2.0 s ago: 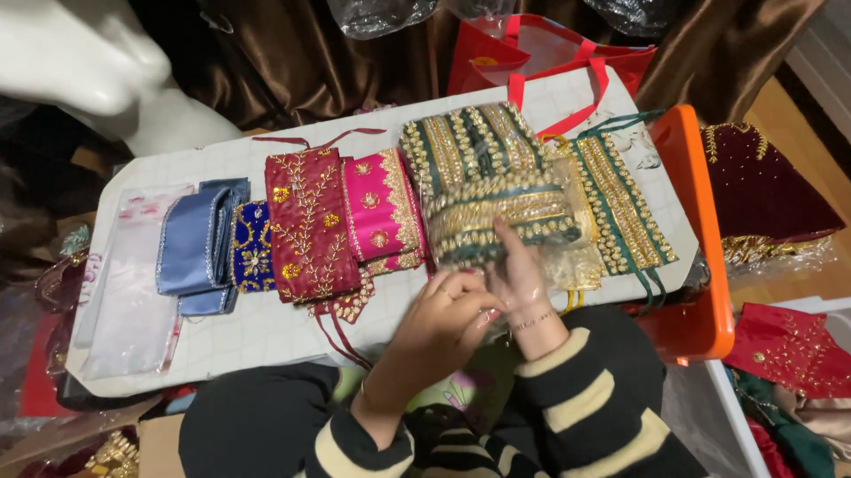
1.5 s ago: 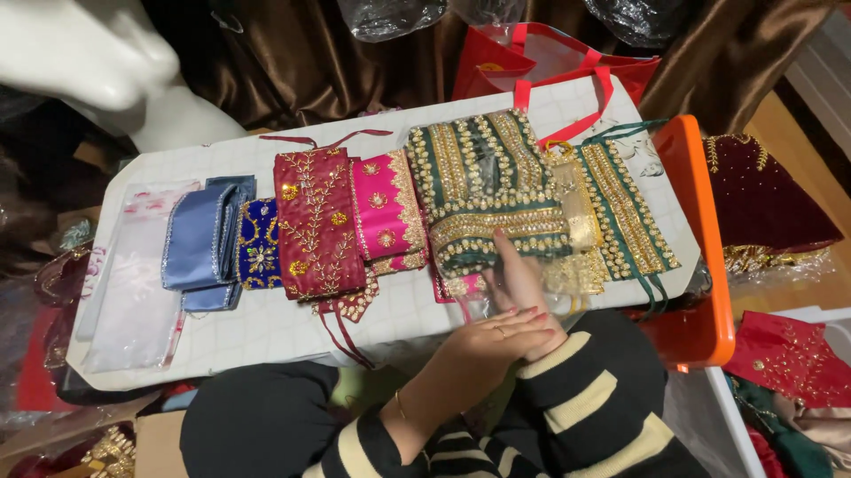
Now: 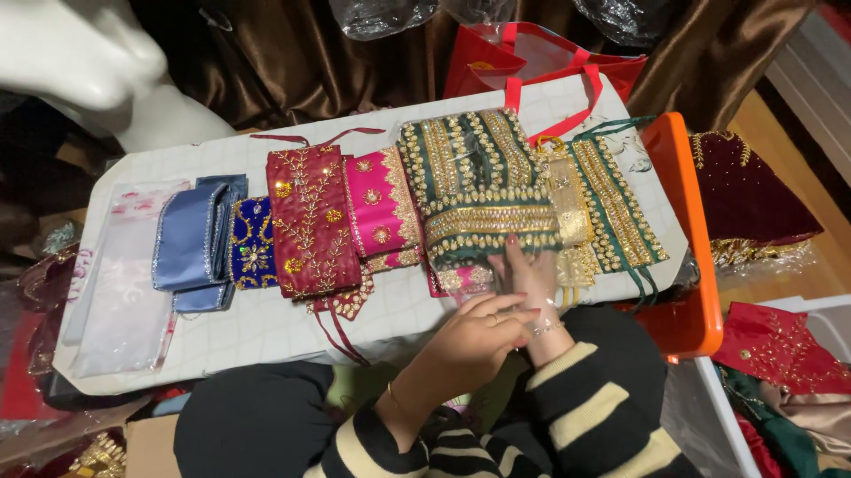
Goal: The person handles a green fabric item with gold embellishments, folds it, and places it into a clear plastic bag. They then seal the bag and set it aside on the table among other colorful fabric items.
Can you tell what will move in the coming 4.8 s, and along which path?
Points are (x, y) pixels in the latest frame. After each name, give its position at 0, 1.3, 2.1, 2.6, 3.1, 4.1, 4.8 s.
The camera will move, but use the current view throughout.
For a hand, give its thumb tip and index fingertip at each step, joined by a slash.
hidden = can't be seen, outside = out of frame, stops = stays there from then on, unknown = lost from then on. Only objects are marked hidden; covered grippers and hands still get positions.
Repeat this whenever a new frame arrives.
green fabric belt with gold embellishments: (614, 206) (603, 200) (614, 196) (671, 210) (644, 220) (524, 123) (561, 252)
left hand: (516, 339)/(522, 340) (624, 273)/(597, 235) (620, 272)/(603, 235) (646, 214)/(608, 209) (641, 219)/(597, 170) (512, 129)/(501, 127) (564, 253)/(559, 222)
right hand: (508, 241)/(508, 242) (619, 214)/(636, 213) (614, 216)/(637, 216) (672, 208)/(677, 196) (642, 220)/(640, 189) (525, 246)/(532, 244) (565, 235)/(565, 212)

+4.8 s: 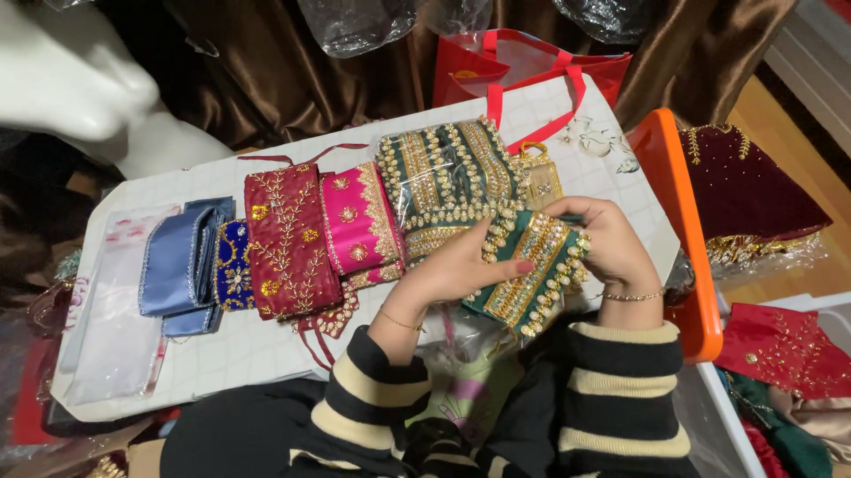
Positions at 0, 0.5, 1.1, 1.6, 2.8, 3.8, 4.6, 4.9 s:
clear plastic bag of green and gold fabric: (445, 193) (445, 193) (445, 221) (443, 222) (432, 212) stops
green fabric belt with gold embellishments: (528, 268) (526, 216) (581, 300) (521, 331) (462, 224) (450, 214) (442, 191) (433, 185)
left hand: (528, 270)/(526, 237) (517, 211)/(480, 178) (492, 309)/(498, 295) (499, 289)/(505, 279) (542, 298)/(535, 301) (533, 300)/(533, 295) (554, 316)/(550, 314) (542, 316)/(537, 313)
right hand: (540, 246)/(539, 223) (535, 223)/(537, 201) (596, 282)/(581, 264) (530, 309)/(525, 298) (473, 229)/(504, 202) (453, 224)/(478, 186) (464, 208)/(472, 196) (441, 209)/(480, 185)

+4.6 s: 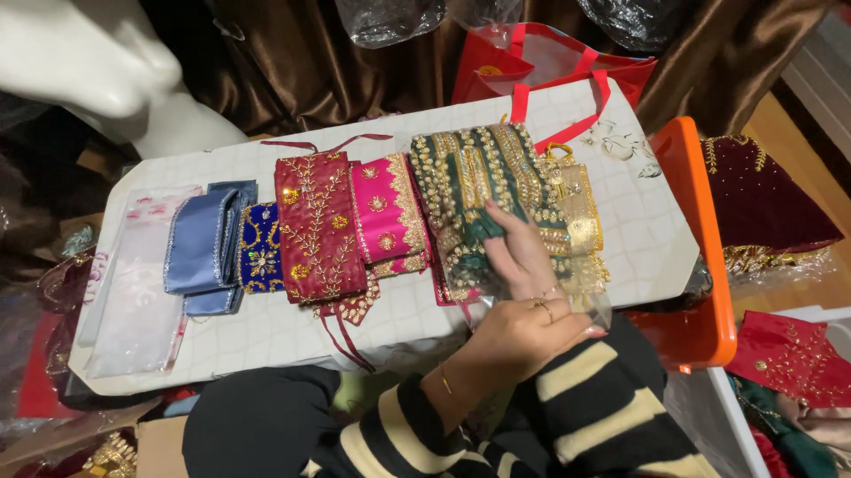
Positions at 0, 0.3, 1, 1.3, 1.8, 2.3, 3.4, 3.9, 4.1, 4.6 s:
clear plastic bag of green and gold fabric: (495, 219) (490, 216) (489, 223) (490, 223) (499, 209) (498, 218) (492, 211) (489, 223) (497, 233) (497, 241)
green fabric belt with gold embellishments: (472, 193) (464, 186) (459, 178) (457, 174) (450, 158) (455, 160) (451, 163) (458, 185) stops
left hand: (595, 327)/(590, 324) (581, 326)/(576, 322) (585, 354)/(580, 348) (550, 285)/(559, 281) (488, 185)/(457, 152) (491, 183)/(472, 151) (492, 227)/(475, 191) (489, 252)/(480, 212) (472, 290)/(493, 252) (474, 332)/(497, 307)
right hand: (491, 211)/(500, 200) (470, 211)/(507, 189) (481, 205)/(481, 193) (474, 198)/(509, 175) (472, 192)/(478, 163) (478, 207)/(495, 168) (483, 216)/(503, 176) (525, 303)/(522, 259) (550, 356)/(540, 308) (621, 363)/(619, 333)

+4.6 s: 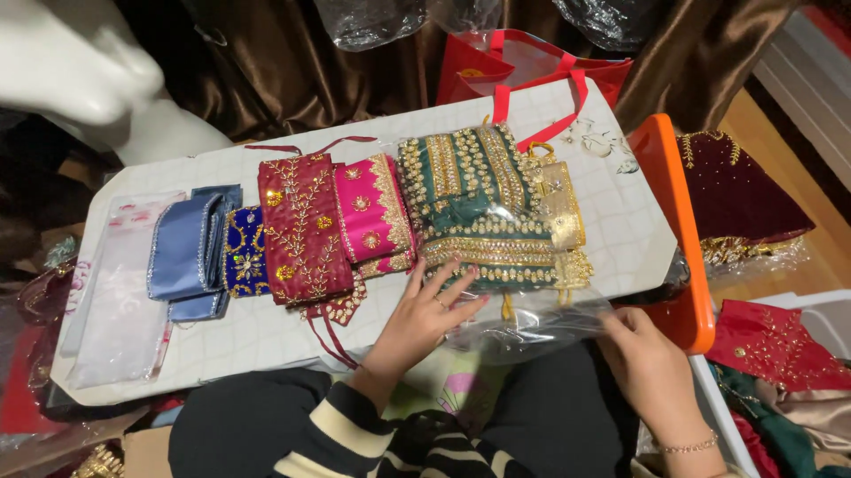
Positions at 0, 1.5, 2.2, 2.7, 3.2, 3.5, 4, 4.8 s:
clear plastic bag of green and gold fabric: (484, 232) (482, 243) (483, 247) (508, 189) (534, 135) (518, 187) (514, 204) (514, 219)
left hand: (463, 321)/(485, 295) (456, 310)/(464, 313) (445, 306)/(466, 302) (440, 162)/(464, 159) (414, 11)/(434, 14) (447, 54)/(451, 50) (452, 60)/(442, 25) (532, 49)/(511, 27)
right hand: (605, 345)/(602, 316) (529, 330)/(521, 283) (569, 297)/(561, 290) (528, 237)/(570, 166) (580, 144)/(638, 90) (573, 149)/(581, 114) (566, 155)/(564, 150) (566, 150)/(578, 153)

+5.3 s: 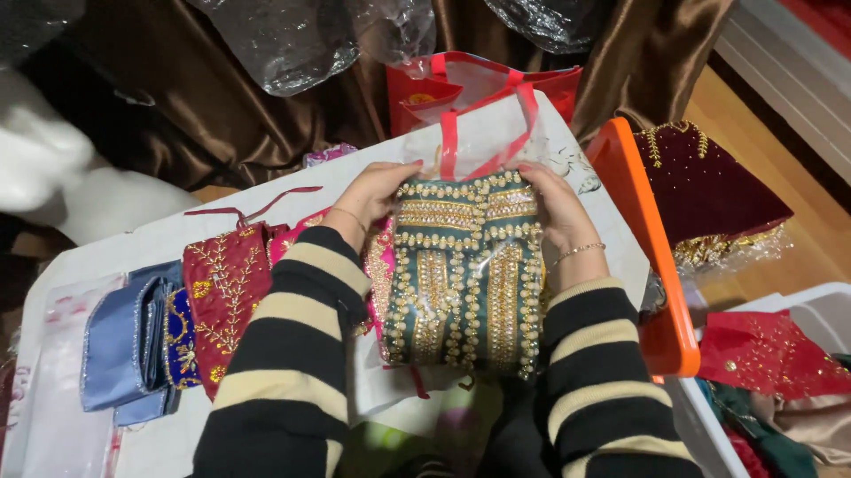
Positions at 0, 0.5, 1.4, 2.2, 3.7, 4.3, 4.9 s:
clear plastic bag of green and gold fabric: (463, 252) (466, 258) (463, 249) (469, 266) (468, 281) (466, 273) (453, 272)
left hand: (420, 167)/(416, 172) (412, 150)/(407, 151) (398, 138)/(396, 132) (432, 180)/(431, 167) (398, 211)/(412, 200) (401, 178)/(412, 167) (426, 177)/(425, 163)
right hand: (518, 168)/(515, 160) (539, 156)/(542, 156) (538, 153)/(540, 150) (531, 181)/(533, 164) (564, 234)/(568, 228) (555, 189)/(553, 174) (452, 177)/(447, 170)

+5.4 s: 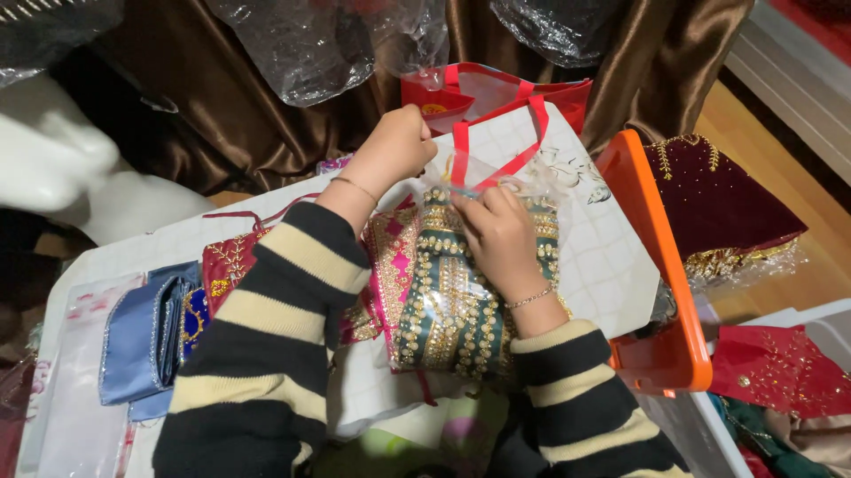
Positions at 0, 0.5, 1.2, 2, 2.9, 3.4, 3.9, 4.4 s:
left hand: (430, 148)/(424, 144) (462, 185)/(479, 169) (434, 124)/(442, 132) (437, 185)/(430, 185) (434, 170)/(430, 177) (430, 179)/(429, 166) (435, 197)/(434, 179) (427, 196)/(436, 183)
right hand: (452, 205)/(454, 200) (470, 194)/(470, 188) (566, 175)/(564, 164) (539, 187)/(568, 181) (529, 181)/(537, 176) (535, 178)/(539, 165) (533, 192)/(541, 169) (536, 199)/(543, 193)

